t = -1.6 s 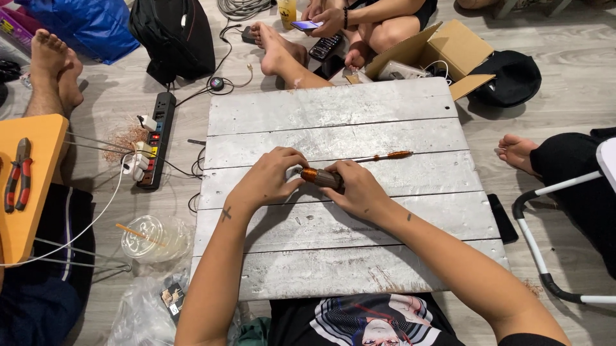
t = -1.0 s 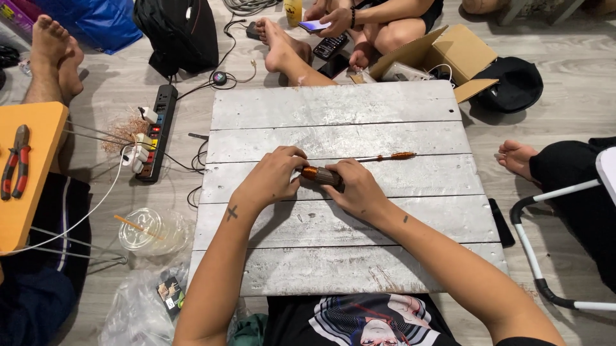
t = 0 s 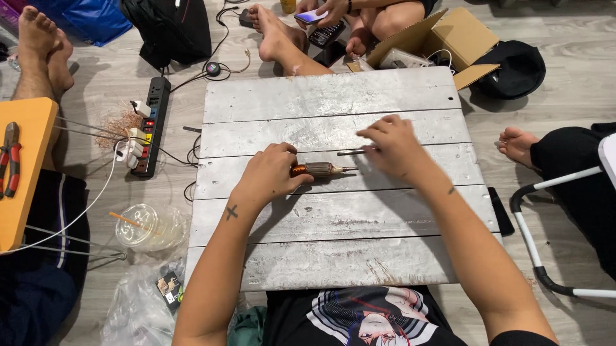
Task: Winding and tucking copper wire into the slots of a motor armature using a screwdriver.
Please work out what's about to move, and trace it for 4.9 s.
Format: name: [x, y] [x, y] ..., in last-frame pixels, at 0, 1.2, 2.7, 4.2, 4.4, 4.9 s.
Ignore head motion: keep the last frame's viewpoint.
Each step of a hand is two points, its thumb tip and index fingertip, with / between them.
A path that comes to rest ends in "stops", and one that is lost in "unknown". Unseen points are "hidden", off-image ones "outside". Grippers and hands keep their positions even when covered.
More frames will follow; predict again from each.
orange and silver pen-like tool: [369, 150] [378, 126] [382, 116] [380, 141] [385, 140] [397, 139]
left hand: [311, 178]/[292, 170] [309, 152]/[312, 134] [314, 151]/[313, 139] [296, 149]/[299, 143] [292, 147]/[295, 140] [283, 144]/[293, 139]
right hand: [364, 150]/[360, 136] [386, 118]/[386, 114] [401, 108]/[407, 107] [387, 145]/[392, 143] [398, 145]/[389, 134] [403, 142]/[407, 142]

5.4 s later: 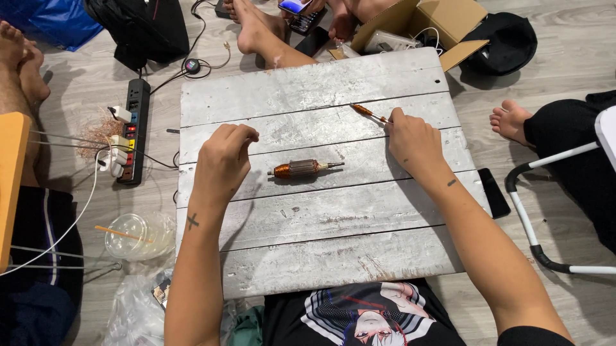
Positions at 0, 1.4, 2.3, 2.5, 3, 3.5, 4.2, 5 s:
left hand: [247, 135]/[256, 136] [294, 158]/[306, 136] [315, 176]/[306, 160] [327, 174]/[313, 165] [324, 175]/[323, 177] [329, 162]/[327, 158] [310, 153]/[329, 166] [310, 149]/[323, 166]
right hand: [392, 125]/[397, 127] [321, 161]/[311, 153] [334, 144]/[333, 141] [329, 148]/[326, 147] [327, 155]/[327, 152] [328, 158]/[330, 157] [328, 159]/[326, 157] [326, 167]/[327, 163]

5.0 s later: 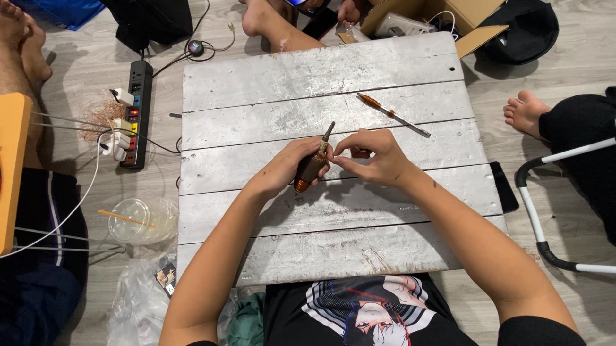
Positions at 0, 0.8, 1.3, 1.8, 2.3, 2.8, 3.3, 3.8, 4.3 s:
copper-wound motor armature: [313, 166] [316, 169] [316, 169] [312, 171] [322, 188] [325, 189] [322, 171] [321, 168] [321, 165]
left hand: [318, 139]/[331, 158] [321, 143]/[330, 167] [322, 141]/[329, 165] [322, 145]/[325, 168] [336, 169]/[344, 184] [341, 172]/[341, 193] [327, 149]/[338, 162] [323, 141]/[334, 163] [325, 139]/[333, 163]
right hand: [335, 159]/[336, 155] [339, 146]/[332, 146] [340, 149]/[333, 148] [340, 152]/[335, 153] [342, 162]/[340, 162] [345, 150]/[343, 149] [338, 148]/[344, 148] stops

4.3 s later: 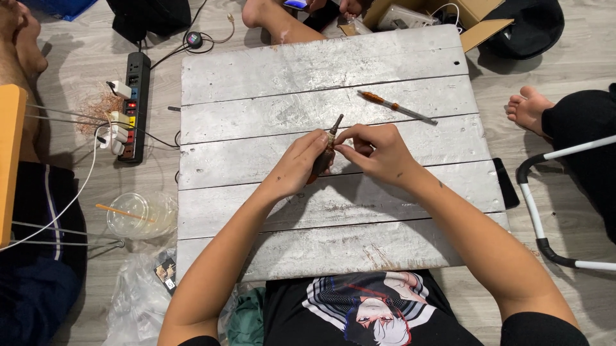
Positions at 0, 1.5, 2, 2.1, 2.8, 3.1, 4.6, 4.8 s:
copper-wound motor armature: [322, 161] [332, 186] [334, 181] [332, 179] [318, 169] [326, 189] [333, 184] [327, 174]
left hand: [326, 135]/[334, 158] [349, 170]/[357, 174] [342, 164]/[353, 179] [340, 163]/[350, 176] [328, 144]/[335, 163] [340, 175]/[345, 192] [347, 171]/[347, 185] [338, 159]/[341, 174]
right hand: [340, 147]/[338, 143] [348, 153]/[344, 152] [346, 157]/[341, 155] [345, 157]/[340, 155] [344, 149]/[343, 148] [349, 149]/[350, 148] [353, 150]/[349, 149] [357, 146]/[356, 136]

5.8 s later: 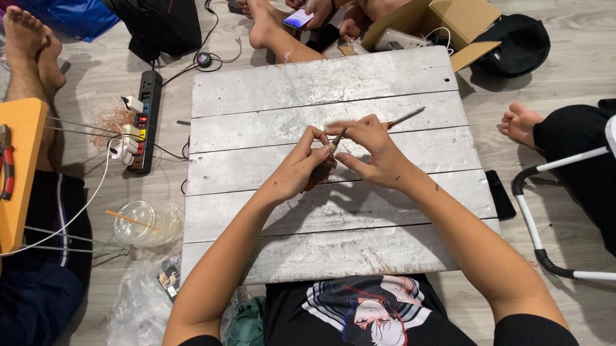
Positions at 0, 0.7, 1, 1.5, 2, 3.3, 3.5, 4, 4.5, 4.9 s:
copper-wound motor armature: [322, 167] [320, 171] [326, 194] [311, 169] [319, 190] [310, 194] [304, 184] [303, 189] [307, 180] [308, 173]
left hand: [327, 143]/[329, 145] [328, 146]/[331, 151] [342, 179]/[339, 182] [323, 145]/[324, 154] [334, 172]/[331, 179] [327, 180]/[321, 189] [320, 166]/[316, 172] [323, 172]/[321, 178] [321, 164]/[318, 170] [321, 155]/[319, 160]
right hand: [334, 155]/[324, 131] [339, 152]/[336, 155] [343, 154]/[345, 155] [337, 163]/[333, 162] [341, 156]/[340, 155] [333, 159]/[335, 160] [330, 174]/[330, 173] [334, 167]/[331, 167] [331, 174]/[330, 172] [333, 167]/[328, 166]

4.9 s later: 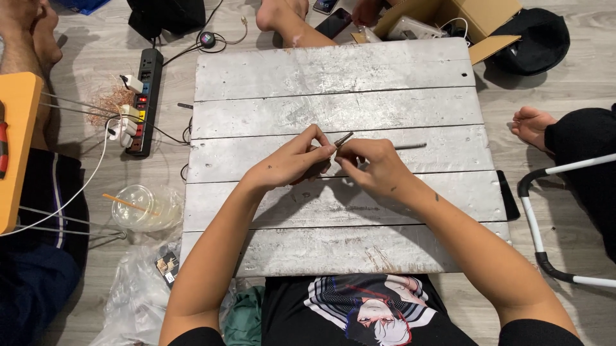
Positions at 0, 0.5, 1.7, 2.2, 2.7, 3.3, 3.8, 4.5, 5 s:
copper-wound motor armature: [315, 166] [319, 189] [308, 157] [300, 153] [300, 152] [298, 152] [272, 134] [200, 111] [196, 109]
orange and silver pen-like tool: [397, 147] [397, 147] [397, 147] [397, 147] [397, 147] [364, 163] [383, 130] [427, 98] [442, 84]
left hand: [330, 148]/[326, 153] [338, 184]/[332, 186] [323, 132]/[326, 149] [313, 128]/[320, 141] [313, 123]/[319, 140] [311, 125]/[315, 140] [280, 108]/[289, 118] [187, 86]/[199, 91] [182, 81]/[194, 87]
right hand: [341, 161]/[336, 160] [343, 162]/[345, 161] [408, 193]/[410, 175] [488, 296]/[508, 255] outside/[496, 322] [374, 179]/[379, 161] [391, 133]/[389, 129] [431, 102]/[439, 95] [440, 84]/[453, 91]

